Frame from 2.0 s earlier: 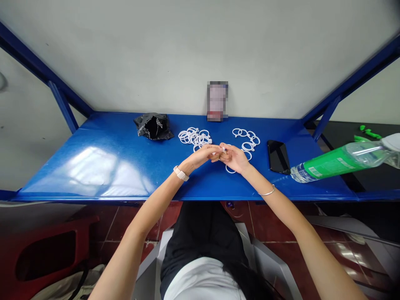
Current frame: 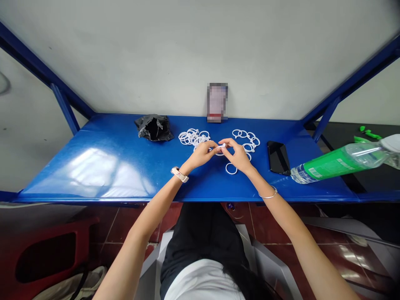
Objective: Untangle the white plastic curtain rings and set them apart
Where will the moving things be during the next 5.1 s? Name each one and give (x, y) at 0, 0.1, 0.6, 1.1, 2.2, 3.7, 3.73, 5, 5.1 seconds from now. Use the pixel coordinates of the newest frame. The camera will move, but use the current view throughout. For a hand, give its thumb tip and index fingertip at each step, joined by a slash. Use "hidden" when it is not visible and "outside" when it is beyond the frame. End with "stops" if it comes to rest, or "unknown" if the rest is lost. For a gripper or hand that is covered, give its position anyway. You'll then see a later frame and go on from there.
white plastic curtain ring: (220, 150) (220, 148) (222, 152) (209, 139) hidden hidden hidden hidden hidden
white plastic curtain ring: (237, 133) (237, 133) (237, 133) (237, 133) (233, 140) (223, 153) (223, 153) (200, 136) hidden
left hand: (223, 148)/(220, 154) (224, 146)/(220, 153) (225, 144)/(209, 153) (211, 140)/(208, 148) (203, 137)/(205, 135) (228, 151)/(208, 158) (228, 151)/(208, 158) (204, 138)/(204, 138) (207, 140)/(208, 140)
right hand: (222, 147)/(219, 145) (221, 147)/(219, 144) (222, 146)/(231, 157) (225, 144)/(222, 139) (232, 142)/(231, 145) (228, 141)/(218, 150) (228, 141)/(218, 150) (236, 146)/(232, 140) (237, 147)/(231, 142)

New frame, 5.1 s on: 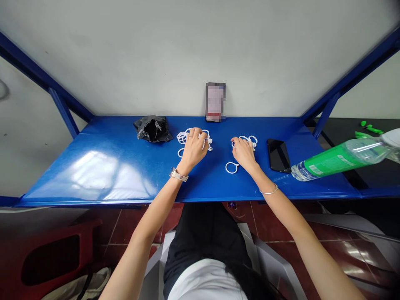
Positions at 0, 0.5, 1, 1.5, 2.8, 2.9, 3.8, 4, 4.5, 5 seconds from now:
white plastic curtain ring: (235, 143) (224, 147) (223, 149) (220, 148) (196, 135) hidden hidden hidden hidden hidden
white plastic curtain ring: hidden (242, 139) (242, 139) (242, 139) (240, 139) (239, 141) (222, 151) (222, 150) (222, 147) (222, 152)
left hand: (206, 139)/(207, 140) (215, 148)/(223, 145) (223, 150)/(222, 152) (223, 145)/(216, 154) (201, 140)/(203, 140) (203, 140)/(205, 139) (222, 153)/(222, 155) (225, 151)/(222, 157) (225, 146)/(223, 154) (226, 148)/(215, 158)
right hand: (236, 146)/(230, 141) (226, 143)/(224, 137) (225, 143)/(224, 145) (222, 142)/(229, 154) (241, 144)/(237, 139) (241, 143)/(236, 139) (221, 145)/(223, 148) (222, 144)/(226, 154) (223, 144)/(226, 151) (219, 147)/(227, 155)

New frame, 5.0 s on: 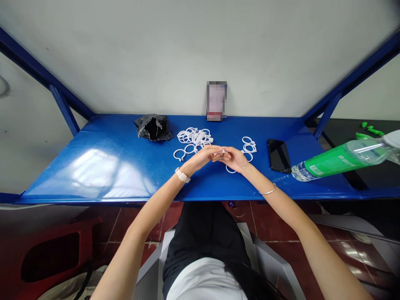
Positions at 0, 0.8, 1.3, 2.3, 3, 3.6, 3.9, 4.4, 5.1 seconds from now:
white plastic curtain ring: (223, 152) (222, 147) (204, 137) hidden hidden hidden hidden hidden hidden
white plastic curtain ring: (247, 140) (247, 140) (239, 142) (225, 147) (224, 148) (221, 149) (216, 139) (201, 134) hidden
white plastic curtain ring: (231, 167) (231, 167) (231, 167) (231, 167) (231, 167) (231, 167) (231, 167) (227, 165) (225, 152)
left hand: (227, 147)/(215, 157) (221, 140)/(212, 153) (209, 140)/(208, 145) (224, 152)/(223, 152) (226, 145)/(217, 155) (224, 142)/(212, 156) (216, 140)/(212, 149) (207, 139)/(208, 134) (224, 155)/(222, 155)
right hand: (220, 146)/(228, 154) (224, 142)/(231, 152) (239, 142)/(239, 136) (224, 142)/(226, 143) (220, 140)/(232, 153) (226, 139)/(235, 154) (226, 147)/(222, 142) (228, 161)/(227, 161) (222, 146)/(223, 147)

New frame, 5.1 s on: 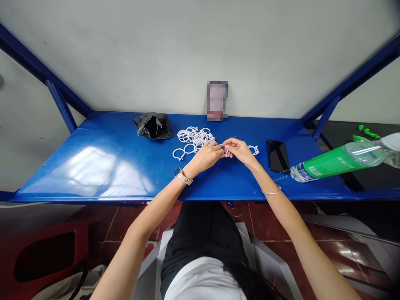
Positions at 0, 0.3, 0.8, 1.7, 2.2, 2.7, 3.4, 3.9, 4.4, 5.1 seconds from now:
white plastic curtain ring: (225, 152) (226, 151) (227, 153) (211, 140) hidden hidden hidden hidden hidden hidden
white plastic curtain ring: (252, 150) (252, 150) (252, 150) (247, 150) (245, 150) (225, 151) (215, 141) (223, 149) (226, 153) (227, 150)
white plastic curtain ring: hidden hidden hidden hidden (245, 153) (228, 155) (232, 155) (232, 155) hidden hidden
left hand: (224, 155)/(222, 155) (228, 152)/(225, 159) (233, 151)/(221, 159) (210, 142)/(210, 146) (203, 140)/(204, 137) (225, 150)/(222, 148) (220, 137)/(214, 151) (230, 152)/(225, 162) (230, 149)/(210, 160) (228, 146)/(209, 158)
right hand: (222, 146)/(223, 147) (223, 143)/(225, 156) (224, 138)/(235, 155) (248, 142)/(245, 137) (250, 148)/(244, 143) (229, 149)/(222, 145) (235, 152)/(226, 143) (225, 150)/(223, 147) (223, 157)/(222, 161) (228, 148)/(235, 154)

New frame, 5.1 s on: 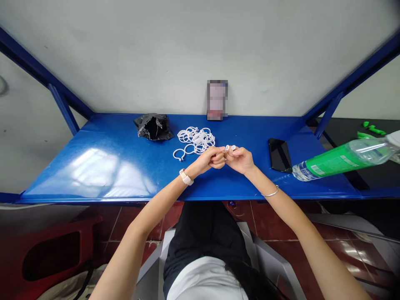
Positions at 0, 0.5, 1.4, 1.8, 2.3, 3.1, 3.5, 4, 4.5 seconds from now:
white plastic curtain ring: (227, 150) (203, 134) hidden hidden hidden hidden hidden hidden hidden
white plastic curtain ring: hidden (232, 153) (225, 150) (223, 149) (226, 152) (218, 139) (201, 134) hidden hidden
white plastic curtain ring: (246, 160) (246, 160) (246, 160) (246, 160) (246, 160) (246, 160) (245, 160) (226, 154) (223, 150)
left hand: (228, 146)/(209, 158) (207, 135)/(205, 139) (227, 154)/(225, 157) (227, 148)/(216, 159) (229, 147)/(217, 158) (219, 141)/(213, 150) (202, 139)/(203, 135) (222, 150)/(219, 150) (229, 150)/(224, 156)
right hand: (228, 147)/(236, 153) (236, 147)/(238, 147) (223, 144)/(225, 146) (223, 154)/(221, 151) (229, 153)/(227, 159) (233, 150)/(226, 140) (244, 158)/(240, 155) (226, 151)/(227, 151) (224, 149)/(226, 149)

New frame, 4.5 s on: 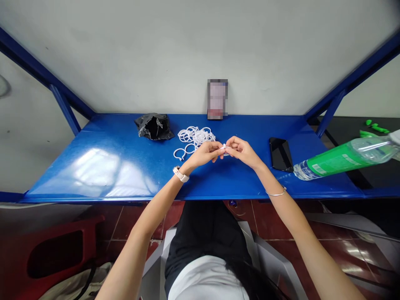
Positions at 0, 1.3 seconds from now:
white plastic curtain ring: (223, 149) (202, 131)
left hand: (229, 149)/(224, 156) (205, 132)/(205, 137)
right hand: (224, 148)/(227, 148) (230, 142)/(224, 138)

